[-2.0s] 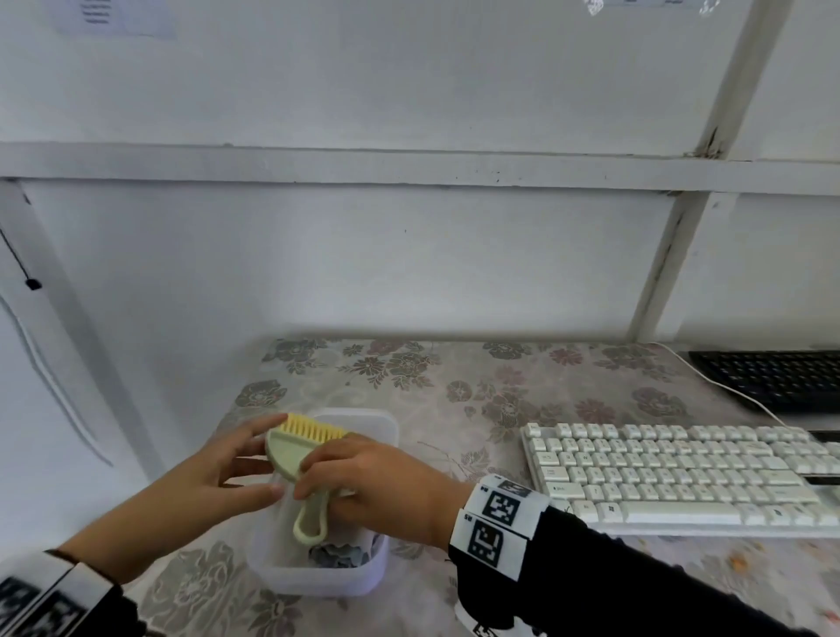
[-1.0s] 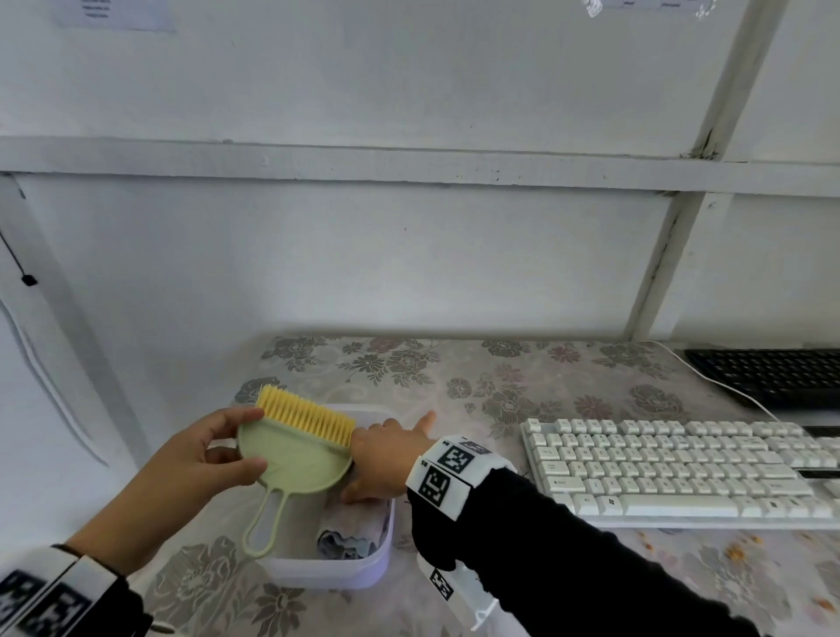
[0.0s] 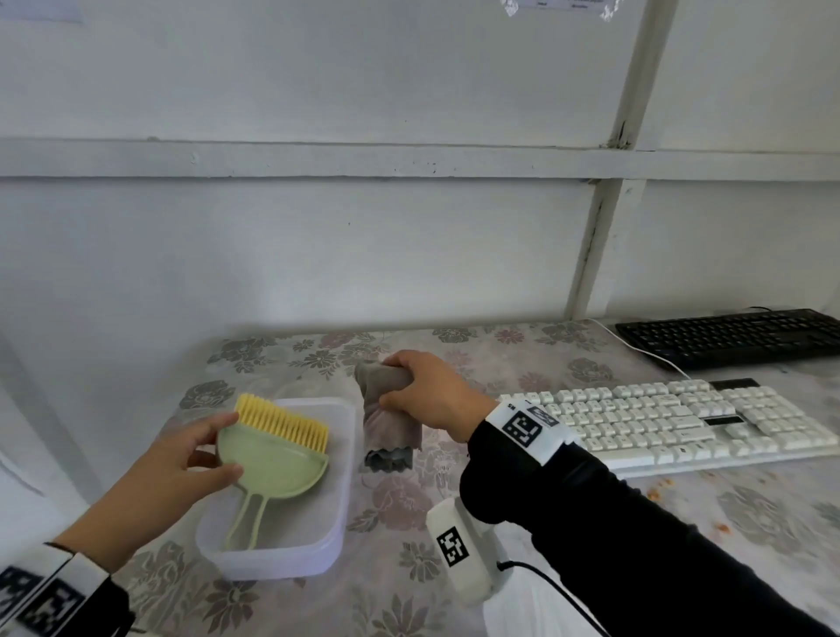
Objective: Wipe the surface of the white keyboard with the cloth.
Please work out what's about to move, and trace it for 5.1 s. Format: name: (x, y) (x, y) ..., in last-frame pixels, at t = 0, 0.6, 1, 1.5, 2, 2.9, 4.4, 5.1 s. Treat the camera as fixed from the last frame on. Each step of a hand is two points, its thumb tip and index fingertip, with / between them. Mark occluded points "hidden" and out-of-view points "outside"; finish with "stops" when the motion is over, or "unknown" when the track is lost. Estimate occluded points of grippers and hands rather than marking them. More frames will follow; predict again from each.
small green brush with yellow bristles: (273, 460) (293, 454) stops
gray cloth: (388, 418) (579, 396) (609, 408) (615, 407) (653, 399) (712, 386) (721, 356) (675, 349)
left hand: (241, 465)/(248, 414) (384, 414)/(390, 364) (528, 454)/(504, 392) (539, 482)/(485, 396) (532, 482)/(471, 387) (540, 485)/(480, 395) (543, 479)/(489, 399) (540, 483)/(490, 400)
right hand: (383, 397)/(378, 366) (577, 375)/(539, 359) (564, 409)/(566, 389) (575, 392)/(562, 390) (484, 392)/(487, 399) (668, 379)/(657, 381) (701, 348)/(686, 352) (625, 340)/(628, 353)

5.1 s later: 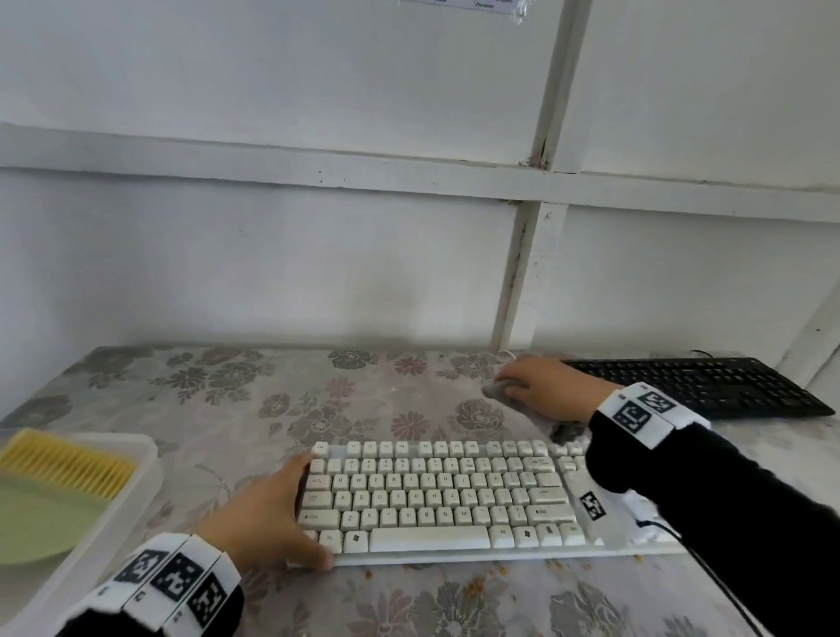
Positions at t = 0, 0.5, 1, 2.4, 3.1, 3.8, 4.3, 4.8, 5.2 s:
gray cloth: (532, 411) (336, 454) (434, 459) (518, 454) (570, 461) (562, 465) (628, 434) (684, 461) (660, 469)
left hand: (339, 563)/(330, 448) (336, 555)/(334, 462) (349, 561)/(349, 453) (352, 559)/(348, 453) (354, 563)/(345, 453) stops
right hand: (499, 390)/(505, 403) (356, 446)/(347, 457) (444, 448)/(435, 457) (507, 439)/(517, 459) (571, 446)/(553, 447) (547, 446)/(535, 452) (633, 423)/(612, 425) (700, 458)/(697, 478) (654, 456)/(647, 465)

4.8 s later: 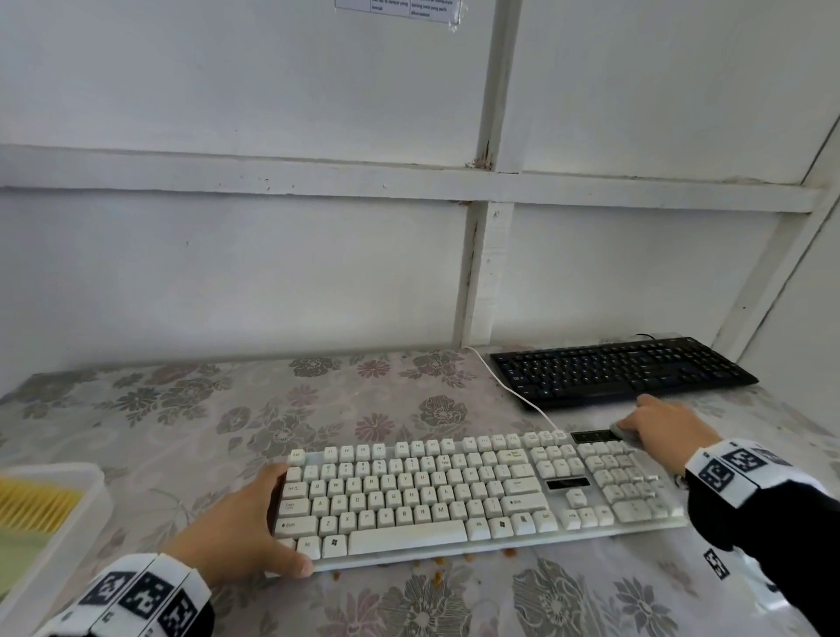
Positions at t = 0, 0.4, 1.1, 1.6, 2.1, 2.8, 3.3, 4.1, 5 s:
gray cloth: (630, 436) (610, 445) (396, 453) (331, 475) (403, 463) (377, 475) (292, 478) (448, 464) (447, 472)
right hand: (644, 432)/(641, 450) (604, 434)/(599, 443) (370, 445)/(383, 456) (349, 470)/(340, 491) (386, 457)/(408, 470) (380, 465)/(378, 485) (297, 463)/(303, 470) (452, 450)/(434, 457) (444, 460)/(448, 476)

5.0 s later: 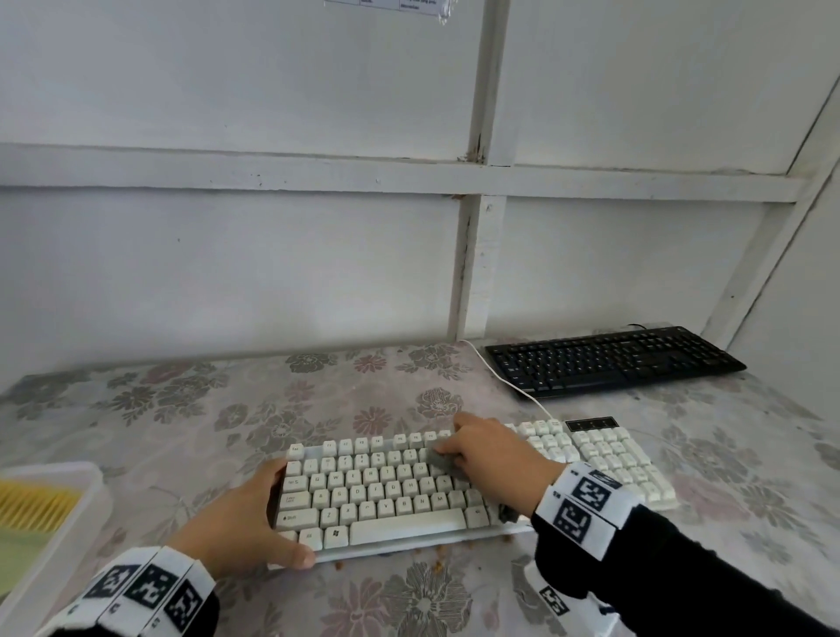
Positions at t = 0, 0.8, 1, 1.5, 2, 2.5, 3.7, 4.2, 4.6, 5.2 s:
gray cloth: (445, 462) (474, 455) (527, 444) (553, 448) (538, 447) (587, 443) (648, 443) (647, 444) (616, 444) (482, 437)
right hand: (442, 451)/(445, 466) (471, 448)/(479, 468) (517, 434)/(541, 455) (534, 429)/(541, 439) (533, 432)/(531, 442) (570, 423)/(582, 441) (629, 427)/(639, 443) (623, 431)/(625, 438) (605, 424)/(588, 427) (434, 409)/(426, 407)

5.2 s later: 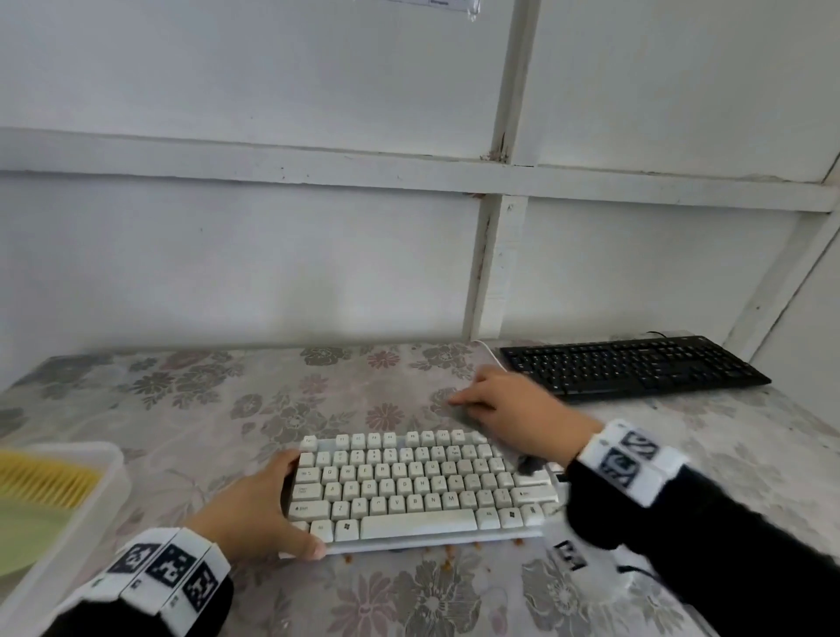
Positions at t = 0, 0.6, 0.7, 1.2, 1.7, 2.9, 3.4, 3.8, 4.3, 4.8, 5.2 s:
gray cloth: (496, 439) (350, 478) (372, 478) (347, 471) (422, 473) (466, 473) (501, 459) (507, 472) (447, 475) (561, 474) (604, 460)
right hand: (448, 409)/(440, 406) (343, 465)/(355, 477) (371, 467)/(378, 481) (334, 455)/(342, 470) (407, 468)/(428, 485) (453, 459)/(459, 469) (476, 439)/(473, 440) (485, 461)/(491, 468) (437, 464)/(434, 469) (549, 446)/(533, 448) (590, 439)/(577, 443)

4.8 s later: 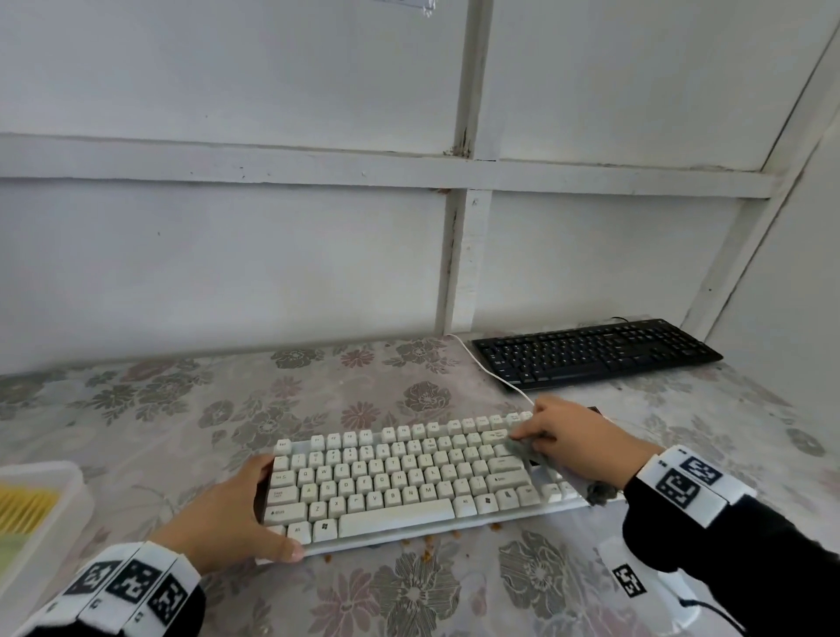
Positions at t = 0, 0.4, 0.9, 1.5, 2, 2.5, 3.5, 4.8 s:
gray cloth: (533, 457) (573, 441) (561, 450) (574, 445) (615, 442) (585, 446) (627, 442) (423, 481)
left hand: (311, 552)/(291, 450) (310, 555)/(291, 451) (313, 557)/(292, 451) (310, 551)/(289, 450) (313, 574)/(294, 451) (312, 549)/(292, 446) (312, 551)/(291, 448) (306, 556)/(290, 453)
right hand: (521, 431)/(506, 435) (559, 422)/(547, 427) (550, 434)/(546, 441) (570, 430)/(565, 442) (606, 428)/(595, 432) (574, 431)/(563, 435) (604, 426)/(604, 433) (412, 473)/(425, 483)

